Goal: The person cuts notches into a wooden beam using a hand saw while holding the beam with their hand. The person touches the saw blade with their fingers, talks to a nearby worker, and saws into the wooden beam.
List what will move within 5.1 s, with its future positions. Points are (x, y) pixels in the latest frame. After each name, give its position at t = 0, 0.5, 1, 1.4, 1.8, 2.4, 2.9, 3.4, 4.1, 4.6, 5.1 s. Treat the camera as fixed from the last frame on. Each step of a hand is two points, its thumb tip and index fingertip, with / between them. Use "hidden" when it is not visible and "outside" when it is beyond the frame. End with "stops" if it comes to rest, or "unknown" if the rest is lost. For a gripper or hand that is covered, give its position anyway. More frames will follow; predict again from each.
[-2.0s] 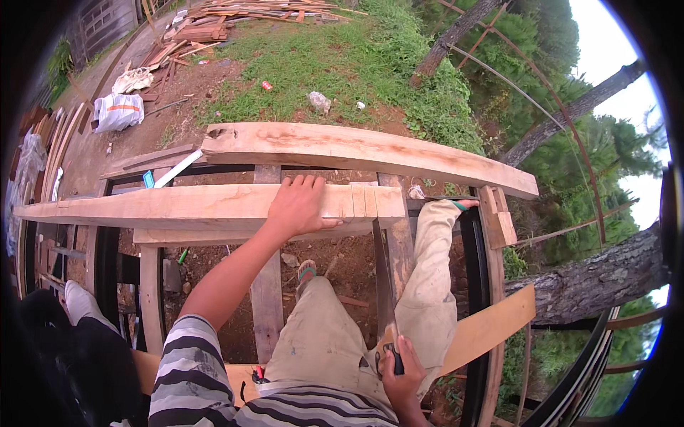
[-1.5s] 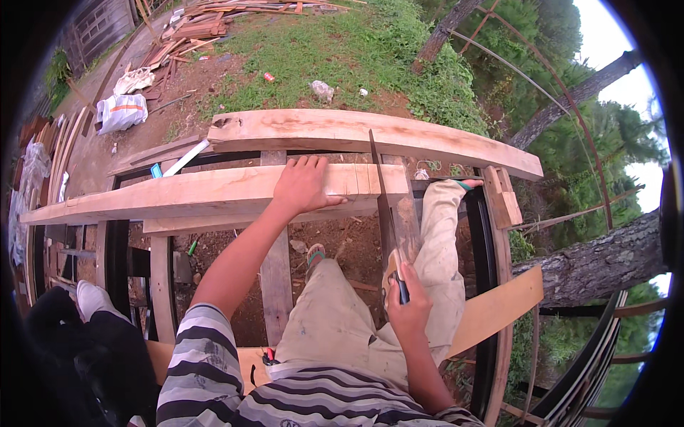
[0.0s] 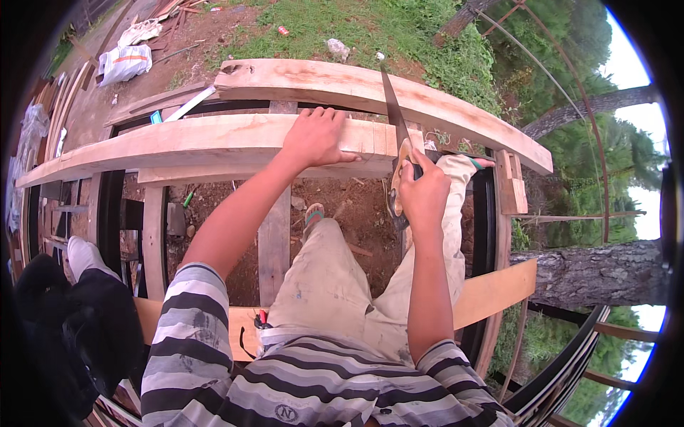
hand saw with wooden handle: (400, 139) (402, 138) (397, 181) (393, 230) (397, 145) (399, 142) (400, 142) (397, 139) (398, 142) (404, 139) (397, 137)
long wooden beam with pencil marks and saw cuts: (222, 140) (220, 138) (229, 137) (234, 136) (221, 142) (213, 140) (209, 138) (211, 140) (216, 141) (207, 136) (206, 143)
left hand: (357, 159)/(337, 117) (360, 158)/(339, 115) (356, 157)/(333, 115) (353, 157)/(330, 117) (351, 158)/(330, 118) (345, 157)/(330, 114) (349, 157)/(332, 113) (348, 158)/(330, 117) (340, 150)/(320, 112) (338, 153)/(319, 110) (344, 155)/(325, 116)
right hand: (408, 173)/(416, 157) (405, 190)/(414, 174) (402, 251)/(411, 234) (393, 287)/(404, 269) (405, 174)/(411, 158) (409, 153)/(413, 142) (388, 200)/(406, 176) (381, 212)/(387, 214) (384, 183)/(384, 193) (388, 186)/(387, 196) (388, 189)/(388, 196)

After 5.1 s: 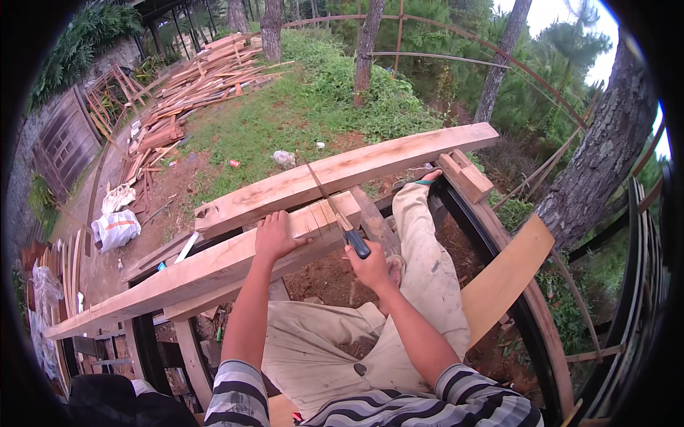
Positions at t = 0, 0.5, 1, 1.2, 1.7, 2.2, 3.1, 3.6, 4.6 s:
hand saw with wooden handle: (332, 206) (344, 227) (329, 198) (361, 267) (343, 234) (331, 210) (357, 250) (365, 283) (349, 253)
long wooden beam with pencil marks and saw cuts: (208, 271) (212, 267) (226, 263) (228, 256) (229, 259) (227, 259) (232, 256) (235, 252) (238, 251)
right hand: (347, 246)/(353, 252) (361, 275)/(368, 282) (342, 241)/(350, 251) (382, 321)/(387, 325) (358, 284)/(364, 290) (344, 254)/(352, 264) (375, 311)/(382, 316) (382, 337)/(389, 341) (362, 306)/(370, 313)

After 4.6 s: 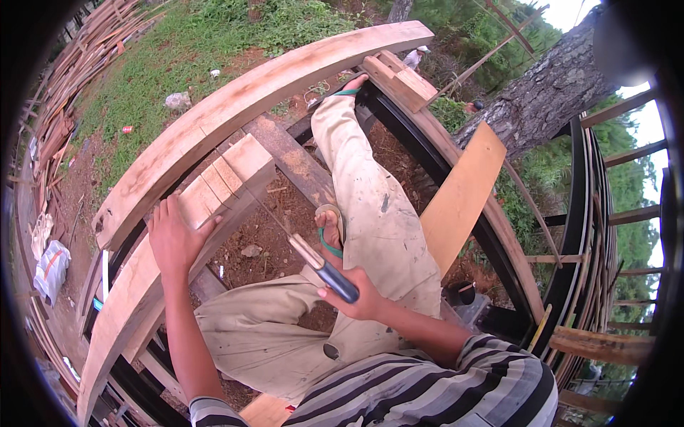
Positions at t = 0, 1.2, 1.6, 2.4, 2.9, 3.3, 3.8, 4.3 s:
hand saw with wooden handle: (276, 219) (297, 232) (233, 151) (327, 243) (284, 207) (247, 159) (252, 163) (285, 205)
long wooden beam with pencil marks and saw cuts: (144, 269) (140, 282) (143, 278) (149, 275) (146, 285) (146, 275) (147, 271) (142, 283)
left hand: (212, 214)/(172, 196) (221, 214)/(179, 198) (228, 212)/(185, 197) (222, 211)/(178, 194) (223, 212)/(180, 197) (228, 205)/(185, 191) stops
right hand: (314, 288)/(326, 290) (337, 297)/(350, 301) (271, 223)/(283, 226) (366, 308)/(374, 309) (329, 273)/(340, 274) (283, 222)/(292, 224) (301, 232)/(308, 233) (338, 274)/(345, 274)

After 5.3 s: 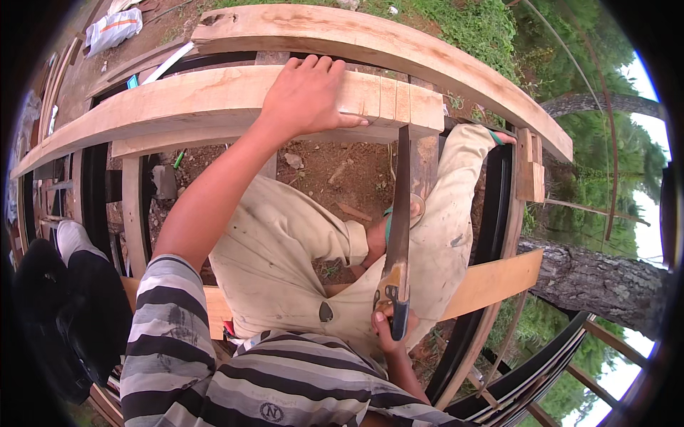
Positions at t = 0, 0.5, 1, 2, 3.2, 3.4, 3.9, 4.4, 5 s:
hand saw with wooden handle: (400, 224) (396, 193) (412, 137) (419, 126) (418, 111) (402, 160) (419, 112) (420, 98) (413, 116)
left hand: (359, 121)/(328, 74) (358, 125)/(329, 73) (363, 123)/(334, 72) (371, 125)/(342, 76) (373, 123)/(344, 74) (358, 120)/(328, 72) (366, 125)/(337, 75) stops
right hand: (376, 305)/(382, 310) (373, 286)/(380, 292) (388, 228)/(396, 233) (401, 191)/(402, 199) (402, 178)/(404, 186) (387, 260)/(391, 270) (399, 197)/(402, 212) (406, 172)/(407, 189) (395, 191)/(400, 207)

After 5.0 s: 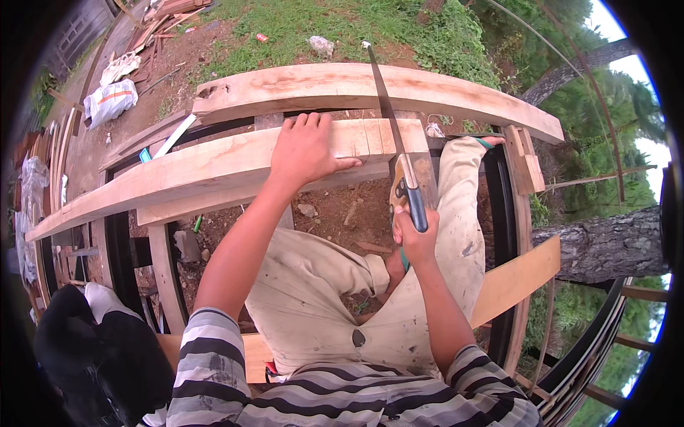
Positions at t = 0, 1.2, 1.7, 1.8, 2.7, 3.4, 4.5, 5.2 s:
hand saw with wooden handle: (395, 141) (406, 135) (410, 143) (401, 152) (398, 170) (398, 198) (396, 181) (411, 239)
long wooden beam with pencil marks and saw cuts: (222, 164) (177, 173) (191, 188) (204, 192) (242, 188) (238, 180) (237, 180) (249, 184)
left hand: (354, 161)/(321, 119) (350, 165)/(333, 125) (332, 181)/(332, 147) (324, 186)/(329, 156) (318, 195)/(329, 170) (316, 181)/(326, 146) (316, 184)/(329, 150) (319, 193)/(334, 162)
right hand: (396, 212)/(404, 226) (404, 198)/(407, 203) (400, 226)/(403, 230) (396, 236)/(401, 240) (392, 257)/(396, 261) (403, 288)/(406, 296) (403, 264)/(407, 274) (408, 327)/(410, 328)

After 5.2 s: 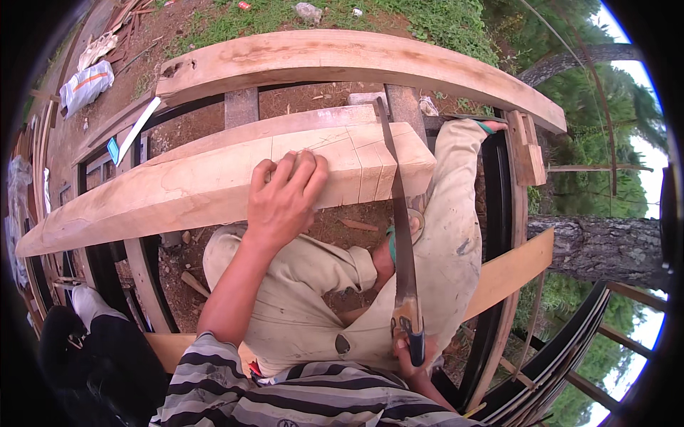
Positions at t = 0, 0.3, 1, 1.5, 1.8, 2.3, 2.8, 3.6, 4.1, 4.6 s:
hand saw with wooden handle: (403, 240) (395, 144) (396, 191) (399, 172) (409, 195) (407, 226) (402, 239) (390, 121) (391, 112) (390, 173)
long wooden beam with pencil marks and saw cuts: (219, 187) (217, 183) (211, 187) (207, 184) (216, 179) (221, 188) (225, 186) (195, 179) (182, 157) (185, 158)
left hand: (300, 192)/(317, 158) (301, 189)/(318, 154) (301, 184)/(315, 153) (301, 185)/(320, 150) (304, 176)/(319, 142) (303, 194)/(320, 163) (303, 191)/(318, 169) (311, 177)/(315, 134) (325, 153)/(310, 100) (325, 153)/(309, 105)
right hand: (396, 334)/(399, 335) (395, 245)/(399, 256) (397, 292)/(404, 298) (402, 269)/(404, 279) (408, 301)/(409, 307) (402, 323)/(401, 331) (396, 338)/(398, 340) (391, 193)/(393, 210) (381, 183)/(381, 196) (385, 256)/(388, 265)

